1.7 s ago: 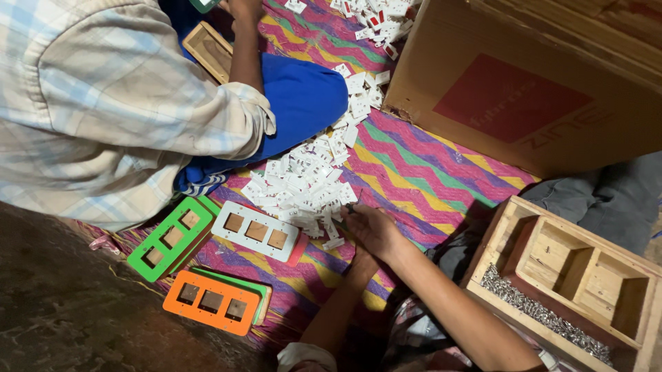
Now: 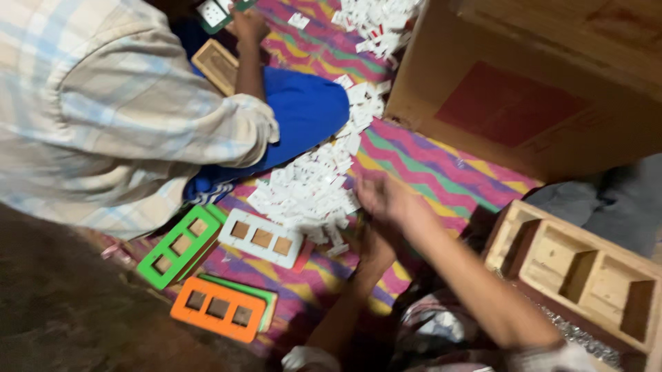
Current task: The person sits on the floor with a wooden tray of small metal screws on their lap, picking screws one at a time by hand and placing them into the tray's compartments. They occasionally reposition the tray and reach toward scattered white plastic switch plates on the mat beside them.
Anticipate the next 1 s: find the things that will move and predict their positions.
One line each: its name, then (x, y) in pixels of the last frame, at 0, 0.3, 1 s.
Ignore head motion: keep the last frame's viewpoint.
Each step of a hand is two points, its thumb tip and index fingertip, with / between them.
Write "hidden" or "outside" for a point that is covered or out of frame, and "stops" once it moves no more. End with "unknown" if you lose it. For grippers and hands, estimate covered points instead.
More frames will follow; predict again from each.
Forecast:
left hand: (396, 215)/(389, 217) (408, 224)/(401, 223) (405, 227)/(408, 208)
right hand: (383, 149)/(374, 151) (398, 31)/(378, 33) (382, 205)/(368, 210)

